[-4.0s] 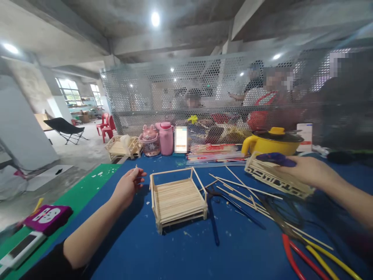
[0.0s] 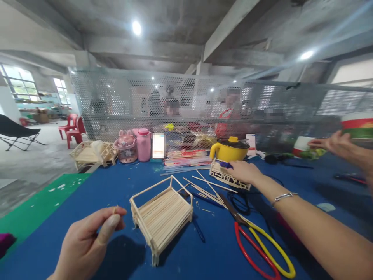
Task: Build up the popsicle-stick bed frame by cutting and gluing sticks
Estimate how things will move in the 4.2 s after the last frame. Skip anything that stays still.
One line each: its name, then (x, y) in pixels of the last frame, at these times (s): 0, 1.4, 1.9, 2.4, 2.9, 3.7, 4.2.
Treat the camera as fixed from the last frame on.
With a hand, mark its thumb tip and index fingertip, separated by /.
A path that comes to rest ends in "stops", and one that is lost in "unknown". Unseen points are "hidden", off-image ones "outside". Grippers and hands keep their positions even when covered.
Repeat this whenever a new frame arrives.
short wooden stick piece: (115, 211) (151, 220) (145, 200) (132, 210) stops
left hand: (121, 217)/(123, 216) (141, 232)/(141, 238) (125, 198)/(130, 191) (133, 221)/(138, 209) stops

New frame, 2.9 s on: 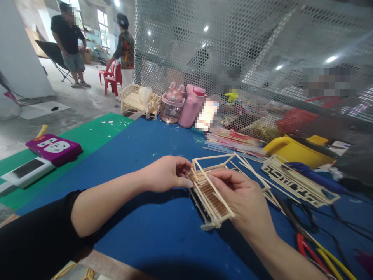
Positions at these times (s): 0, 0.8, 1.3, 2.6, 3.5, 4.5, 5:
right hand: (206, 176)/(204, 176) (209, 178)/(209, 171) (208, 177)/(212, 169) (202, 182)/(213, 170) (196, 188)/(202, 185) (200, 184)/(199, 180) (201, 180)/(200, 179)

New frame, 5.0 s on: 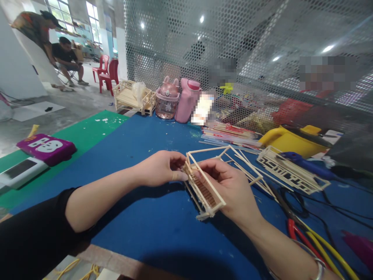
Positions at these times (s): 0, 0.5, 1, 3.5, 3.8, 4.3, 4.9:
wooden stick bed frame: (210, 184) (210, 183) (209, 184) (224, 188) (216, 187) (208, 184) (206, 184)
blue hot glue gun: (303, 163) (303, 163) (303, 163) (345, 181) (255, 191) (241, 187) (240, 184)
left hand: (190, 179)/(191, 171) (182, 169)/(192, 153) (183, 164)/(201, 164) (185, 176)/(184, 184) (190, 192)/(183, 197) (190, 206)/(186, 206) (190, 208)/(186, 208)
right hand: (195, 172)/(194, 171) (194, 171)/(191, 169) (195, 170)/(190, 166) (297, 192)/(290, 205) (257, 189)/(239, 205) (241, 188)/(231, 205) (242, 187)/(233, 205)

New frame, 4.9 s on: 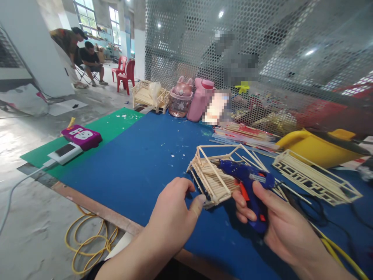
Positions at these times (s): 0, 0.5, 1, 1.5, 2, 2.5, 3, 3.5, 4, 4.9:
left hand: (199, 196)/(195, 195) (207, 206)/(204, 196) (207, 206)/(205, 198) stops
right hand: (250, 181)/(241, 197) (250, 178)/(241, 195) (251, 177)/(240, 187) (247, 177)/(236, 192) (253, 181)/(241, 190) (249, 181)/(237, 189) (252, 181)/(239, 189) (243, 178)/(231, 192) (243, 177)/(232, 185) (249, 178)/(238, 184)

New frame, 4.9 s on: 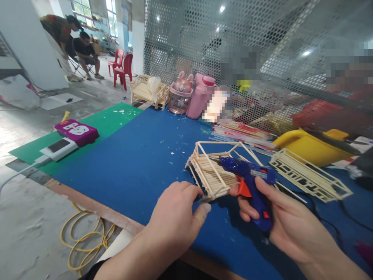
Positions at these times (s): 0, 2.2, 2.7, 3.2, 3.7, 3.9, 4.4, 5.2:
wooden stick bed frame: (214, 172) (229, 172) (220, 172) (294, 220) (286, 207) (283, 208) (355, 231) (252, 166)
blue hot glue gun: (251, 173) hidden (344, 176) stops
left hand: (206, 204)/(203, 197) (216, 198)/(201, 183) (201, 174)/(195, 168) (211, 181)/(196, 159) (232, 211)/(233, 159) (228, 203)/(234, 160) (297, 203)/(268, 191) (262, 161)/(244, 140)

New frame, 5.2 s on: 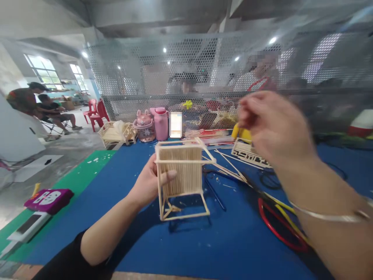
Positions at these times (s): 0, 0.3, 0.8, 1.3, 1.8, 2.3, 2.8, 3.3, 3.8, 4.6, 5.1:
wooden stick bed frame: (182, 176) (175, 167) (176, 165) (178, 166) (181, 167) (180, 166) (181, 167) (181, 167) (181, 167) (181, 167) (176, 165)
left hand: (180, 172)/(176, 157) (179, 168)/(165, 160) (181, 174)/(165, 159) (184, 177)/(167, 163) (186, 181)/(169, 165) (188, 184)/(170, 165) (188, 185)/(170, 165) (189, 186)/(170, 166) (190, 187)/(170, 164) (191, 188)/(170, 166) (181, 177)/(166, 159)
right hand: (240, 111)/(236, 114) (195, 195)/(187, 203) (186, 192)/(185, 201) (182, 195)/(179, 199) (181, 201)/(181, 204) (181, 199)/(181, 204) (179, 200)/(178, 201) (184, 201)/(186, 205) (183, 204)/(181, 203) (183, 202)/(181, 204) (185, 193)/(187, 194)

